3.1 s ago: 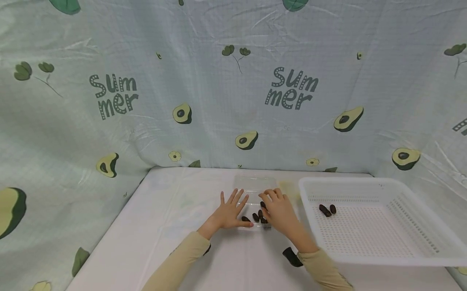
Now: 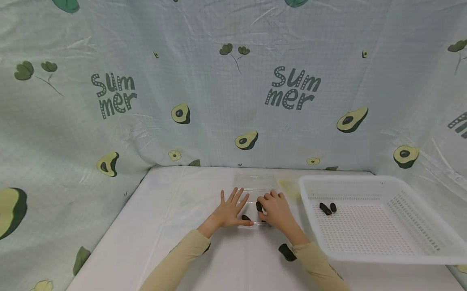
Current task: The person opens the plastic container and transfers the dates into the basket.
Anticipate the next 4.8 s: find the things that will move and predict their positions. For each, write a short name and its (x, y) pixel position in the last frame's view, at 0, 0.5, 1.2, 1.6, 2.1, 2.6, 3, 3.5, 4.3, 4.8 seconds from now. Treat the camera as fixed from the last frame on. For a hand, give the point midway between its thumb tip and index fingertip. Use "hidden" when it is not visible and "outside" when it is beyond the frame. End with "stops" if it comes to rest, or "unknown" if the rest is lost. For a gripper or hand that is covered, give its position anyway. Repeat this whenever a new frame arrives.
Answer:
dark brown date: (259, 207) (260, 205) (298, 199) (332, 193) (348, 194) (339, 194) (335, 191) (328, 211) stops
right hand: (256, 206) (256, 205) (295, 200) (328, 194) (340, 194) (336, 195) (333, 193) (334, 192) (321, 198) (306, 203)

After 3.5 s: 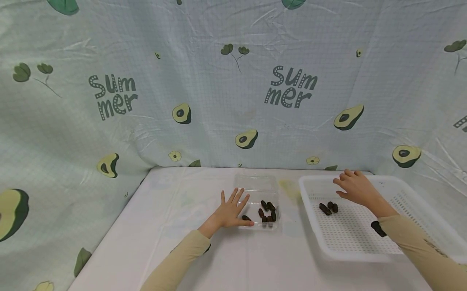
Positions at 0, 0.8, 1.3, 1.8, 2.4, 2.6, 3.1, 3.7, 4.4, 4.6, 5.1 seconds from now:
right hand: (334, 188) (321, 194) (306, 198) (284, 209) (261, 212) (258, 211) (254, 211) (255, 215) (255, 215) (255, 214) (257, 210)

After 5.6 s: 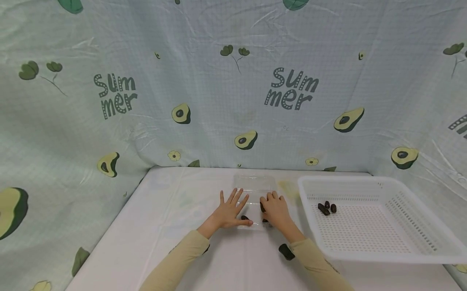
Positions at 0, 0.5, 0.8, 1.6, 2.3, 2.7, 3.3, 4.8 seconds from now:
dark brown date: (262, 207) (264, 205) (272, 199) (333, 177) (356, 180) (353, 184) (349, 193) (339, 212)
right hand: (261, 208) (263, 205) (269, 201) (330, 179) (348, 178) (350, 185) (346, 193) (326, 191)

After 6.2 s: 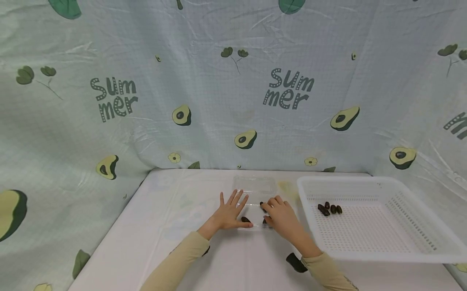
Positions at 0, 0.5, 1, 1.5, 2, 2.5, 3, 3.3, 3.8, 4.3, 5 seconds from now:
long dark brown date: (245, 220) (245, 220) (246, 220) (252, 217) (253, 217) (256, 217) (258, 216) (258, 215) (255, 209) (263, 196) (317, 185)
right hand: (260, 212) (247, 220) (243, 222) (248, 220) (247, 220) (250, 221) (251, 221) (252, 220) (250, 209) (258, 199) (312, 188)

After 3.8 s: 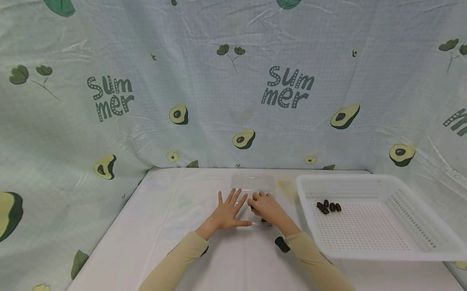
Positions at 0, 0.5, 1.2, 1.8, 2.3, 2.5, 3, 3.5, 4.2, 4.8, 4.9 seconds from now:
long dark brown date: (254, 208) (261, 195) (316, 183) (349, 191) (347, 194) (345, 194) (350, 210) stops
right hand: (249, 208) (256, 198) (311, 187) (345, 195) (342, 196) (341, 197) (340, 199) (337, 193) (314, 191) (283, 198) (277, 199)

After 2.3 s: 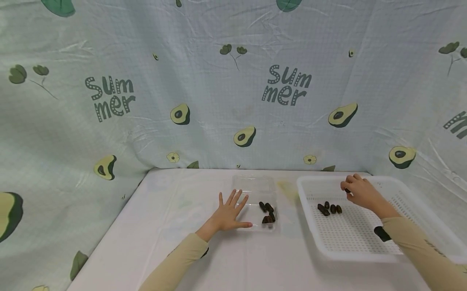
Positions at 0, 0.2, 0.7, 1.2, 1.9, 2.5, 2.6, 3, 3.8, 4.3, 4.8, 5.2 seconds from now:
long dark brown date: (347, 191) (345, 191) (351, 207) stops
right hand: (343, 193) (341, 194) (341, 196) (338, 190) (316, 188) (286, 195) (281, 197) (266, 202) (258, 204) stops

